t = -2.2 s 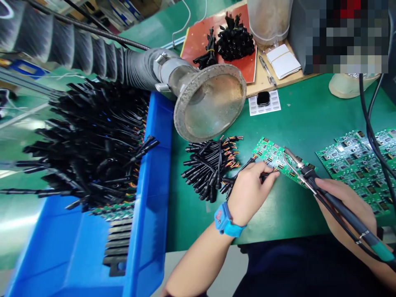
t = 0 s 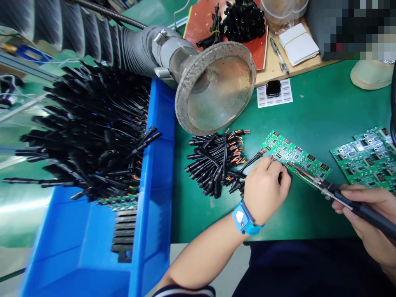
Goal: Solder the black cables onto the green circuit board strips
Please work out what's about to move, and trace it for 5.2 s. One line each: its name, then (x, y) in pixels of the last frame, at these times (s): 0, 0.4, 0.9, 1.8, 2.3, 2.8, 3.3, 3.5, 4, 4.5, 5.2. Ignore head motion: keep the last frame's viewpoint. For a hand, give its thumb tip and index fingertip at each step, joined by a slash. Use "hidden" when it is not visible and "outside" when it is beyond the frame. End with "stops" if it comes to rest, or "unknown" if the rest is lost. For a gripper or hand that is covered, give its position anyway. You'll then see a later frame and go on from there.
soldering iron: (343, 199) (344, 200) (343, 201) (341, 202) (346, 197) (354, 196) (360, 196) (363, 187) (350, 187) (349, 194) (345, 190)
black cable with colored leads: (278, 177) (274, 175) (275, 175) (279, 174) (281, 173) (253, 185) stops
black cable with colored leads: hidden hidden hidden hidden hidden (220, 160) (235, 164) (305, 214) (302, 211) (299, 208) (300, 191)
left hand: (284, 169)/(284, 175) (284, 174)/(285, 174) (286, 174)/(286, 174) (283, 172)/(284, 174) (284, 172)/(285, 174) (219, 140)/(219, 154) (242, 156)/(239, 160) (318, 200)/(303, 196) (324, 207)/(312, 191) (316, 194)/(313, 182) (312, 192)/(321, 190)
right hand: (340, 209)/(345, 199) (342, 210)/(348, 200) (338, 208)/(343, 197) (335, 208)/(338, 198) (345, 207)/(350, 196) (350, 206)/(353, 193) (348, 202)/(351, 183) (344, 189)/(349, 164) (321, 184)/(327, 162) (318, 190)/(330, 175) (319, 188)/(329, 173)

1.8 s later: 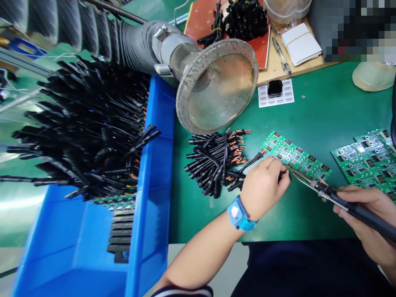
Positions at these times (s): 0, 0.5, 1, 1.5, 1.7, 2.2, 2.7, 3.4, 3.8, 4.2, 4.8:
soldering iron: (342, 203) (347, 199) (355, 198) (361, 197) (365, 189) (351, 188) (351, 195) (347, 191) (346, 194) (350, 206) (355, 222)
black cable with colored leads: (280, 175) (282, 174) (254, 185) stops
black cable with colored leads: hidden hidden (220, 160) (237, 164) (306, 215) (303, 212) (300, 209) (300, 192) (300, 191) (288, 184) (285, 183)
left hand: (283, 173)/(285, 175) (285, 173)/(286, 174) (220, 140)/(220, 154) (244, 156)/(240, 160) (320, 201)/(304, 197) (325, 208)/(313, 192) (317, 195)/(314, 182) (313, 193)/(322, 192) (311, 190)/(310, 200) (300, 186)/(299, 177) (293, 187)/(294, 178)
right hand: (336, 209)/(339, 199) (345, 208)/(350, 197) (350, 208)/(354, 195) (349, 204)/(352, 184) (345, 190)/(350, 165) (322, 185)/(328, 163) (319, 191)/(331, 177) (320, 189)/(331, 174) (319, 190)/(329, 178) unknown

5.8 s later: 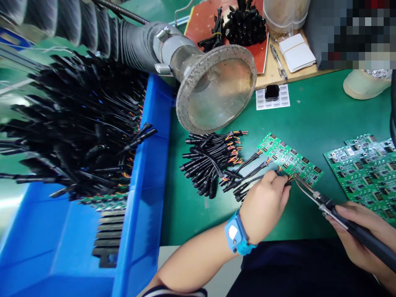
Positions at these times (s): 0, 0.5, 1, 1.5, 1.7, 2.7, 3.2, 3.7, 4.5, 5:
soldering iron: (343, 220) (342, 219) (342, 216) (336, 216) (337, 216) (341, 218) (343, 219) (343, 217) (339, 195) (339, 195)
black cable with colored leads: (280, 184) (280, 184) (280, 182) (277, 178) (277, 178) (275, 177) (275, 177) (274, 176) (276, 177) (278, 179)
left hand: (288, 189)/(288, 180) (287, 189)/(287, 180) (287, 188)/(286, 179) (284, 186)/(284, 177) (283, 187)/(285, 178) (288, 186)/(284, 181) (288, 185)/(286, 180) (288, 180)/(284, 178) (288, 187)/(284, 176) (283, 184)/(285, 178)
right hand: (334, 222)/(332, 212) (330, 220)/(326, 209) (335, 223)/(333, 211) (329, 220)/(324, 208) (329, 220)/(323, 209) unknown

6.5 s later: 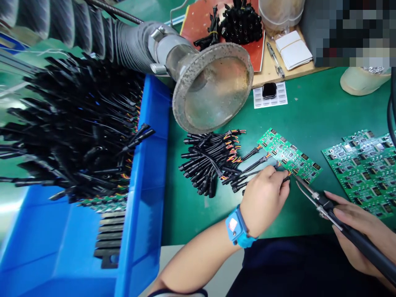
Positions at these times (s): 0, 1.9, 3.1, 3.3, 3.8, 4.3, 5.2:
soldering iron: (340, 219) hidden (340, 182) (341, 183) (348, 186) (344, 186) (355, 226)
black cable with colored leads: (278, 180) (250, 193) stops
black cable with colored leads: hidden (216, 168) (295, 209) (292, 207) (294, 201) (291, 202) (285, 192)
left hand: (286, 182)/(289, 175) (213, 169)/(216, 167) (317, 198)/(303, 191) (316, 194)/(303, 183) (315, 187)/(316, 192) (314, 191)/(308, 187) (294, 192)/(295, 187)

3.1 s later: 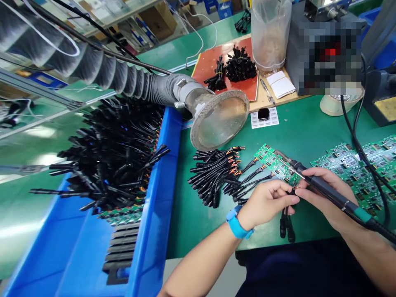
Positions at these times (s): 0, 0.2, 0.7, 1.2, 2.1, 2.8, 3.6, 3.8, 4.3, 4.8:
soldering iron: (323, 187) (323, 188) (330, 190) (325, 190) (343, 228) (337, 233) stops
black cable with colored leads: (287, 213) (285, 212) (286, 206) (284, 207) (281, 200) (285, 197) stops
left hand: (304, 201)/(295, 197) (304, 199)/(294, 190) (300, 192)/(305, 197) (302, 196)/(298, 193) (289, 200)/(290, 195) stops
right hand: (298, 191)/(302, 174) (299, 190)/(305, 176) (306, 187)/(314, 174) (300, 187)/(306, 174) (343, 239)/(342, 223) (334, 238)/(330, 230) (336, 239)/(332, 231) (334, 237)/(330, 229) (333, 237)/(329, 229) (334, 240)/(329, 233)

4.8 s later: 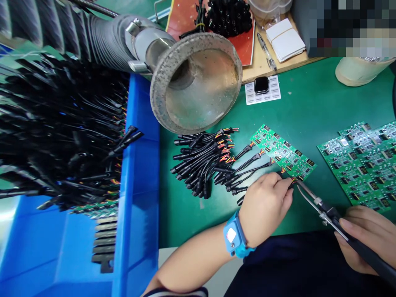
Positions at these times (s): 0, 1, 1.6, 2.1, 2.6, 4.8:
soldering iron: (342, 227) (341, 224) (345, 224) (348, 224) (348, 222) (352, 223)

